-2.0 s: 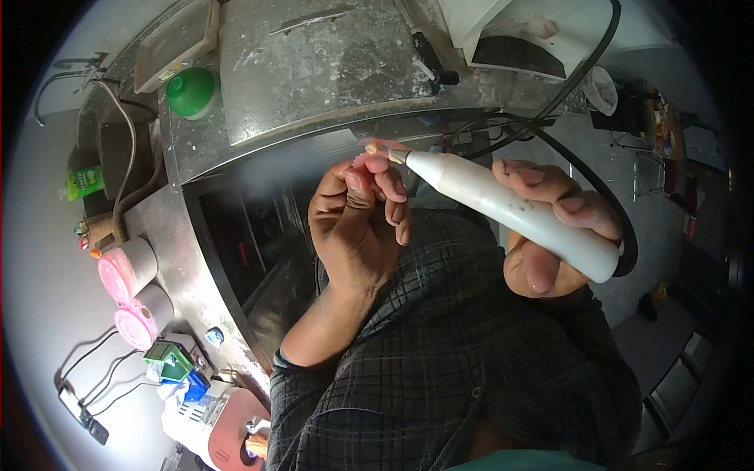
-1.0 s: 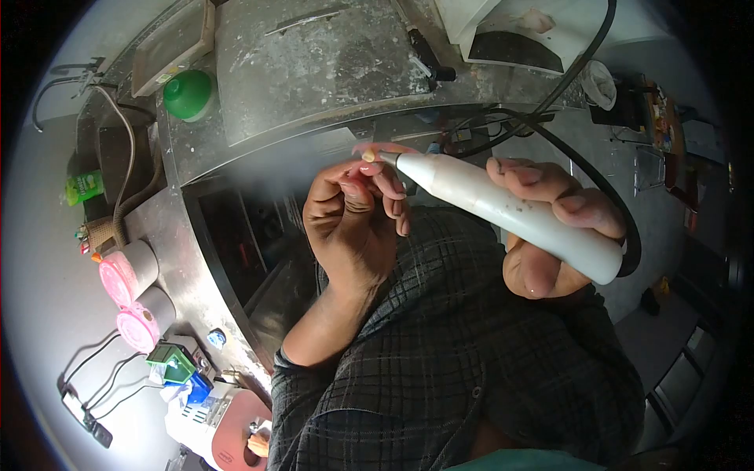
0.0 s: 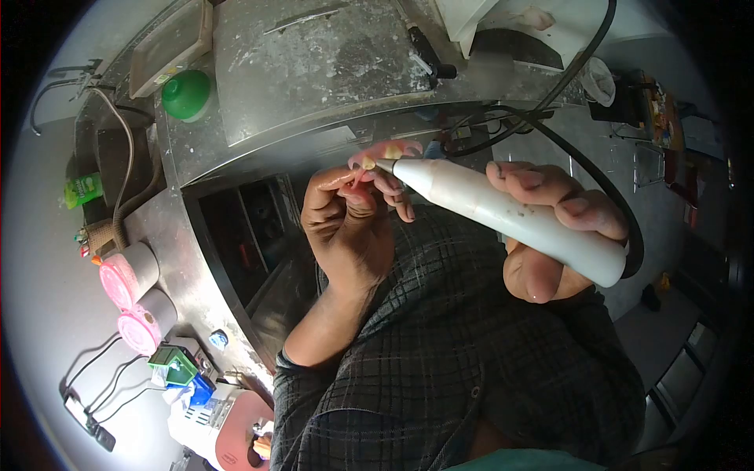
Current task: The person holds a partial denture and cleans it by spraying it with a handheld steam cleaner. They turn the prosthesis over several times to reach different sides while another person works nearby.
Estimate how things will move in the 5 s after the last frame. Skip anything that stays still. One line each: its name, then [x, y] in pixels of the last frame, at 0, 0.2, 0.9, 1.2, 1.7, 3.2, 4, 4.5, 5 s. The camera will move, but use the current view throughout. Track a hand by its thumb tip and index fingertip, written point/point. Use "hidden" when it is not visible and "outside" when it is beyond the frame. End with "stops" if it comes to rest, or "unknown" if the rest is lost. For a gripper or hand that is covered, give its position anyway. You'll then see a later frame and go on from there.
pink partial denture: [381, 153] [377, 154] [370, 156] [360, 145] [372, 150] [376, 148] [366, 149] [371, 150] [364, 150]
white steam cleaner handpiece: [507, 213] [503, 214] [499, 215] [503, 220] [505, 225] [501, 212] [492, 209] [495, 214] [481, 209]
left hand: [351, 193]/[360, 164] [352, 198]/[356, 168] [347, 197]/[350, 173] [351, 195]/[356, 172] [364, 194]/[367, 177] [349, 157]/[379, 166] [343, 165]/[372, 163] [343, 162]/[376, 163] [339, 160]/[369, 172]
right hand: [545, 315]/[580, 206] [542, 317]/[578, 206] [539, 320]/[573, 205] [539, 320]/[574, 206] [534, 328]/[575, 226] [510, 298]/[541, 212] [502, 285]/[534, 198] [499, 295]/[531, 210] [483, 290]/[514, 201]

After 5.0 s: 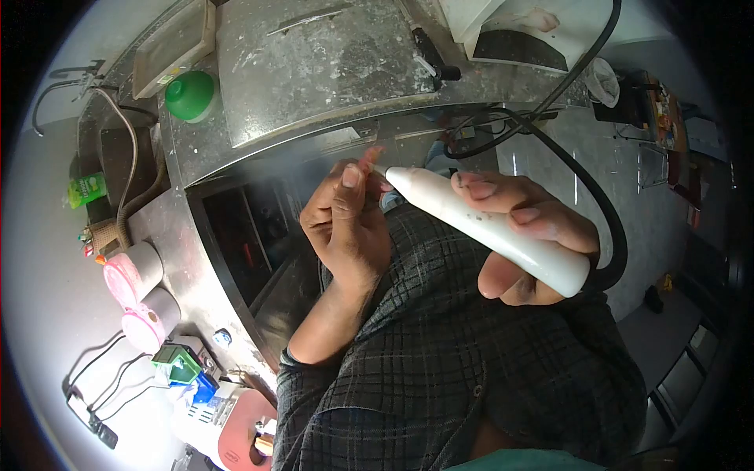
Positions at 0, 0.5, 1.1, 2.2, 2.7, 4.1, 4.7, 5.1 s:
pink partial denture: [370, 159] [368, 163] [337, 246] [274, 392] [224, 373] [256, 271] [249, 266] [292, 250]
white steam cleaner handpiece: [487, 225] [499, 198] [509, 120] [317, 192] [291, 184] [351, 122] [409, 128] [434, 166]
left hand: [344, 170]/[375, 181] [330, 186]/[369, 174] [271, 250]/[352, 274] [248, 383]/[283, 403] [230, 384]/[221, 358] [268, 279]/[266, 276] [224, 286]/[272, 288] [299, 269]/[285, 251]
right hand: [486, 304]/[520, 219] [511, 259]/[542, 177] [533, 139]/[539, 96] [309, 192]/[300, 156] [281, 183]/[276, 148] [356, 108]/[351, 80] [431, 117]/[422, 85] [496, 181]/[468, 107]

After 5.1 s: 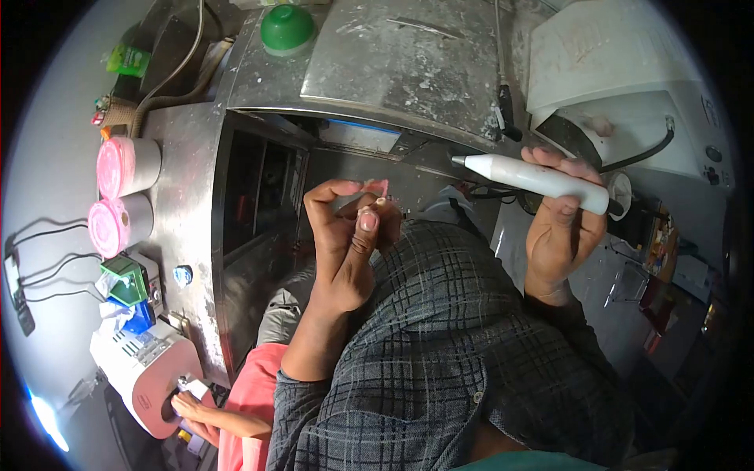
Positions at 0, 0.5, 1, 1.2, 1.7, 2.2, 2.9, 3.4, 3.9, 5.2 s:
pink partial denture: [376, 193] [413, 195] [414, 195] [410, 195] [407, 196] [409, 234] [408, 233] [420, 236] hidden [395, 189]
white steam cleaner handpiece: [533, 179] [547, 209] [523, 221] [511, 222] [522, 223] [533, 246] [540, 248] [540, 248] [536, 199] [533, 150]
left hand: [375, 213]/[364, 192] [406, 228]/[405, 227] [408, 238]/[416, 229] [408, 234]/[418, 223] [400, 229]/[412, 224] [419, 263]/[410, 263] [419, 263]/[411, 267] [429, 263]/[421, 269] [400, 204]/[401, 199] [378, 178]/[416, 161]
right hand: [576, 201]/[565, 154] [590, 257]/[590, 191] [552, 270]/[563, 199] [537, 267]/[550, 200] [549, 272]/[558, 205] [571, 307]/[582, 227] [581, 305]/[586, 224] [575, 311]/[581, 226] [556, 214]/[565, 175] [570, 158]/[558, 128]

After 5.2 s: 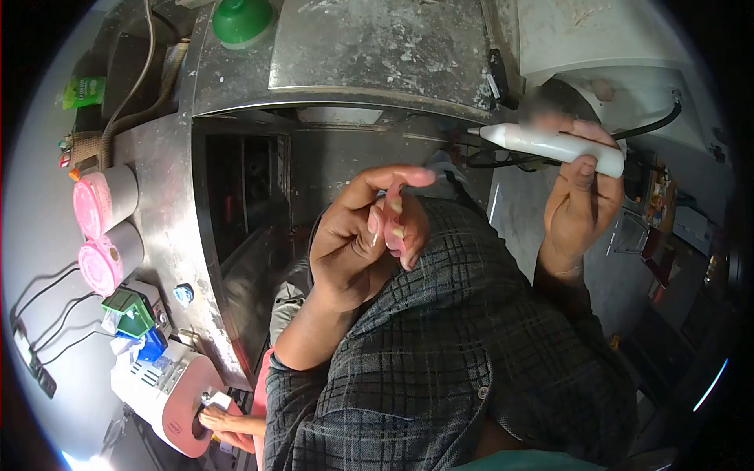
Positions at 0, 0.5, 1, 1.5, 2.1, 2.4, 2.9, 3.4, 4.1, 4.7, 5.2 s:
pink partial denture: [395, 214] [407, 196] [442, 208] [418, 167] [424, 171] [429, 181] [438, 193] [489, 246] [509, 268] [500, 245] [496, 229]
white steam cleaner handpiece: [549, 145] [560, 157] [579, 171] [589, 239] [565, 260] [564, 265] [565, 272] [573, 230] [559, 245] [556, 235] [548, 235]
left hand: [375, 211]/[415, 171] [409, 214]/[381, 199] [435, 232]/[437, 203] [432, 207]/[418, 207] [424, 211]/[424, 213] [427, 220]/[430, 221] [438, 233]/[446, 230] [458, 273]/[450, 257] [477, 294]/[451, 265] [479, 251]/[481, 215] [499, 255]/[509, 228]
right hand: [593, 160]/[576, 118] [602, 171]/[591, 136] [623, 193]/[612, 150] [624, 325]/[649, 242] [593, 350]/[623, 270] [592, 353]/[621, 276] [586, 359]/[621, 279] [579, 262]/[602, 207] [544, 261]/[571, 226] [537, 240]/[560, 223] [526, 237]/[551, 227]

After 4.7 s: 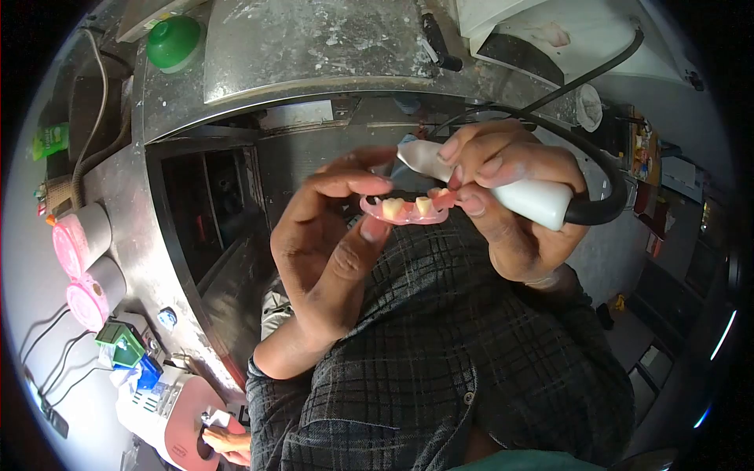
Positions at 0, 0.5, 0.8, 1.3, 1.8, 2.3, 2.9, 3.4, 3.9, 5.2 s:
pink partial denture: [410, 208] [401, 189] [397, 174] [381, 149] [409, 176] [403, 178] [386, 185] [396, 192] [392, 166] [378, 231]
white steam cleaner handpiece: [489, 181] [478, 183] [467, 186] [534, 149] [559, 157] [554, 155] [551, 218] [550, 244] [535, 266] [584, 123]
left hand: [386, 221]/[383, 177] [412, 222]/[421, 185] [407, 211]/[420, 164] [366, 195]/[408, 175] [332, 182]/[394, 189] [331, 187]/[384, 203] [326, 205]/[373, 201] [342, 202]/[383, 208] [360, 170]/[383, 171] [307, 226]/[353, 250]
right hand: [464, 193]/[488, 163] [452, 193]/[474, 170] [442, 193]/[466, 174] [546, 171]/[582, 136] [610, 218]/[624, 149] [619, 222]/[610, 140] [604, 307]/[656, 258] [589, 332]/[648, 265] [555, 354]/[612, 264] [636, 180]/[615, 110]

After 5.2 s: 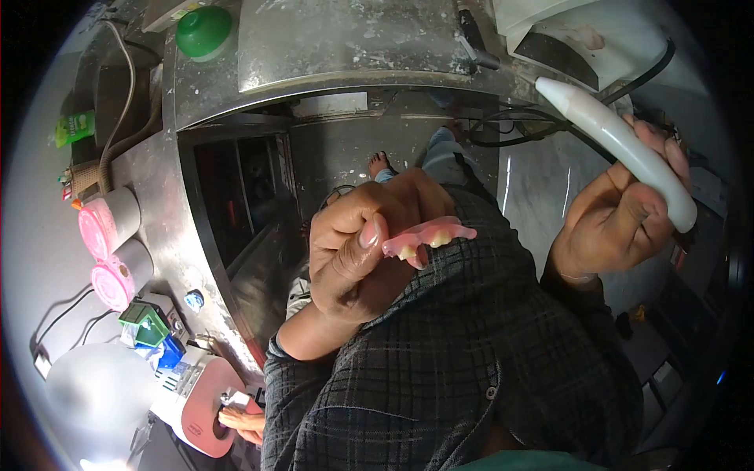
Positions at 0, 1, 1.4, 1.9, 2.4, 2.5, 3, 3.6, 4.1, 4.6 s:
pink partial denture: [429, 235] outside outside [167, 417] [213, 305] [259, 245] [426, 137] [443, 80] [436, 73] [448, 75]
white steam cleaner handpiece: [622, 141] [488, 59] [441, 67] [487, 78] [510, 124] [488, 137] [532, 151] [538, 147] [558, 130] [576, 101]
left hand: [364, 229]/[401, 251] outside outside [156, 424]/[174, 407] [182, 327]/[221, 257] [222, 271]/[254, 193] [420, 136]/[414, 87] [452, 121]/[456, 96] [427, 99]/[435, 81] [439, 110]/[443, 90]
right hand: [666, 203]/[651, 131] [550, 75]/[515, 12] [505, 76]/[470, 0] [560, 102]/[532, 21] [591, 127]/[561, 52] [533, 137]/[511, 78] [466, 162]/[474, 130] [480, 131]/[490, 109] [512, 115]/[525, 93] [643, 120]/[616, 64]

